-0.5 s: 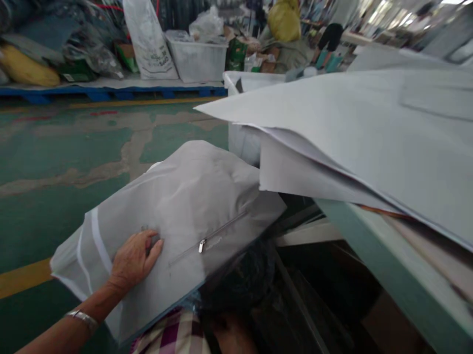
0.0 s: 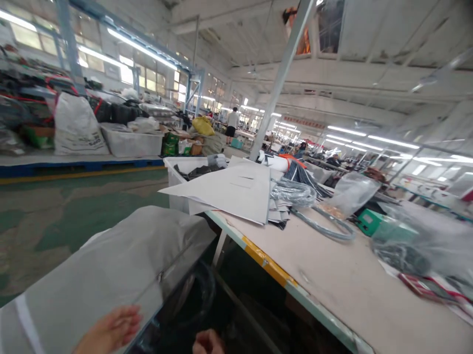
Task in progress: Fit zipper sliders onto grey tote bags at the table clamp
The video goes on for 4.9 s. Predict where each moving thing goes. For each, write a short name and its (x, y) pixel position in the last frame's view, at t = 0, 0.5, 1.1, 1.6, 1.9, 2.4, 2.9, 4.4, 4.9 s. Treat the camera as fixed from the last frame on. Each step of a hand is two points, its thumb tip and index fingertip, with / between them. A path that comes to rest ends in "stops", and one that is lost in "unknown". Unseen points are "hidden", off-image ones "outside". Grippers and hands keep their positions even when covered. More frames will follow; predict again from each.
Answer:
grey bag panel with zip pocket: (126, 280) (126, 280) (126, 280) (126, 280) (126, 280) (126, 280) (158, 281) outside outside

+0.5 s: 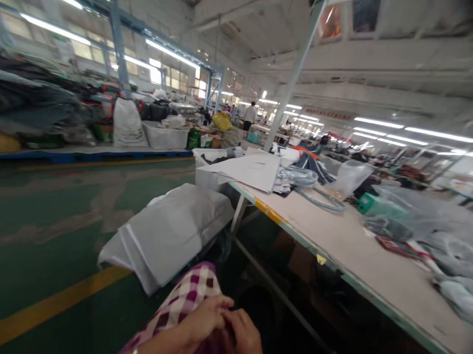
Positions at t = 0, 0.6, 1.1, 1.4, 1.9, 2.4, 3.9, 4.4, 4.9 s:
grey bag panel with zip pocket: (179, 236) (179, 236) (179, 236) (179, 236) (179, 236) (191, 233) (178, 275) (172, 274) (191, 277)
small metal zipper slider: hidden (276, 318) (310, 266) (309, 265) (317, 260) stops
left hand: (219, 334)/(231, 309) (205, 286)/(207, 286) (209, 283)/(207, 285) (209, 283)/(208, 285) (201, 268)/(201, 267) (159, 264)/(153, 272) unknown
right hand: (220, 333)/(216, 324) (276, 326)/(273, 319) (316, 266)/(318, 264) (315, 263)/(316, 260) (305, 282)/(314, 274) (215, 244)/(217, 247) (210, 215)/(211, 216) (226, 215)/(226, 217) (204, 236)/(209, 241)

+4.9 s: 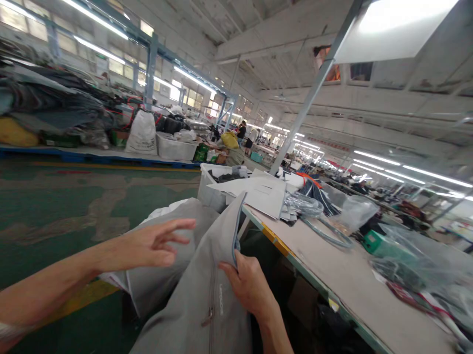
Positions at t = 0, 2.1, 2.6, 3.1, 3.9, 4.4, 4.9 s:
grey bag panel with zip pocket: (200, 305) (197, 257) (194, 287) (189, 343) (258, 337) outside outside
grey bag panel with patch pockets: (259, 193) hidden hidden hidden outside outside outside
left hand: (163, 274)/(199, 228) (219, 210)/(213, 217) unknown

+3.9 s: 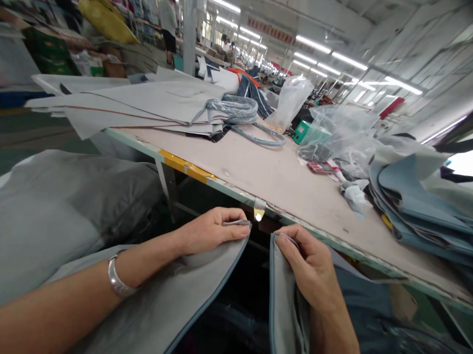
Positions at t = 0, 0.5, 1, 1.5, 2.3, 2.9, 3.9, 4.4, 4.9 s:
grey bag panel with zip pocket: (166, 300) (175, 328) (156, 343) (148, 342) (159, 329) (176, 274) (184, 260) (181, 255) (182, 251)
grey bag panel with patch pockets: (290, 305) (283, 318) hidden hidden (220, 306) (267, 235) (265, 218) (265, 216) (268, 215)
left hand: (254, 231)/(247, 236) (263, 262)/(259, 269) (242, 254)/(245, 240) (241, 252)/(240, 254) (246, 254)/(234, 260) (250, 217)/(240, 224) (255, 217)/(243, 222) (255, 216)/(243, 220) (259, 215)/(247, 219)
right hand: (279, 235)/(277, 241) (267, 250)/(265, 247) (266, 287)/(265, 278) (250, 269)/(249, 272) (249, 264)/(250, 272) (268, 231)/(272, 248) (265, 225)/(268, 241) stops

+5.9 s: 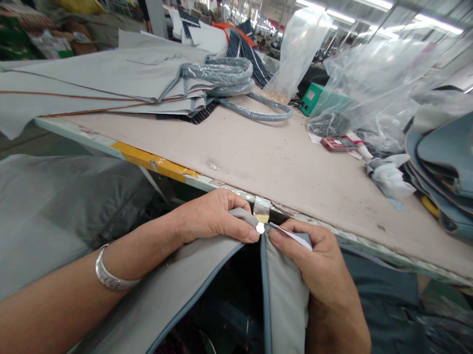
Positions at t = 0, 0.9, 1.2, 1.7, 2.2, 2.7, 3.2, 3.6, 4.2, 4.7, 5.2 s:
grey bag panel with zip pocket: (155, 300) (169, 294) (170, 294) (171, 296) (159, 303) (159, 305) (172, 300) (180, 302) (176, 310) (179, 308) (174, 305)
grey bag panel with patch pockets: (285, 300) (281, 295) (283, 291) (292, 291) (291, 297) (291, 299) (286, 295) (281, 294) (278, 298) (278, 298) (273, 296)
left hand: (262, 242)/(246, 231) (264, 230)/(248, 229) (263, 238)/(247, 236) (258, 238)/(250, 231) (256, 240)/(251, 235) (256, 242)/(249, 235) (261, 236)/(248, 233) (263, 230)/(251, 229) (262, 237)/(248, 237) stops
right hand: (268, 233)/(272, 249) (269, 229)/(273, 246) (269, 231)/(274, 249) (269, 235)/(274, 250) (265, 242)/(272, 254) (264, 241)/(274, 253) (264, 236)/(273, 250) (263, 231)/(271, 248) (264, 235)/(276, 255) (265, 231)/(276, 252) (266, 230)/(276, 250)

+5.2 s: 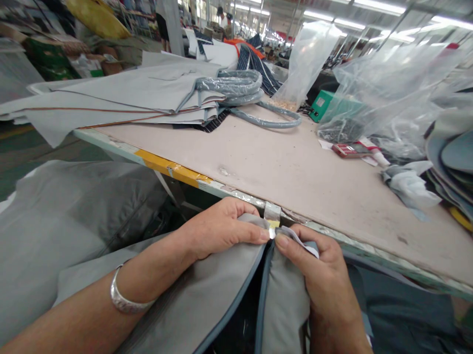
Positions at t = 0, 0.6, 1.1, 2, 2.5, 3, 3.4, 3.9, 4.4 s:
grey bag panel with zip pocket: (188, 305) (189, 306) (186, 301) (190, 296) (192, 293) (196, 286) (199, 284) (201, 286) (193, 296)
grey bag panel with patch pockets: (285, 305) (293, 309) (295, 306) (293, 304) (292, 298) (292, 292) (285, 286) (286, 287) (288, 308)
left hand: (273, 241)/(258, 239) (264, 247)/(254, 244) (263, 247)/(252, 242) (268, 240)/(258, 235) (269, 238)/(258, 234) (270, 240)/(255, 234) (273, 233)/(256, 234) (272, 235)/(259, 235) (283, 213)/(273, 214)
right hand: (276, 237)/(287, 258) (275, 246)/(288, 265) (275, 243)/(291, 261) (275, 237)/(287, 256) (275, 235)/(285, 253) (275, 236)/(285, 254) (278, 230)/(283, 248) (278, 238)/(283, 254) (287, 211)/(290, 226)

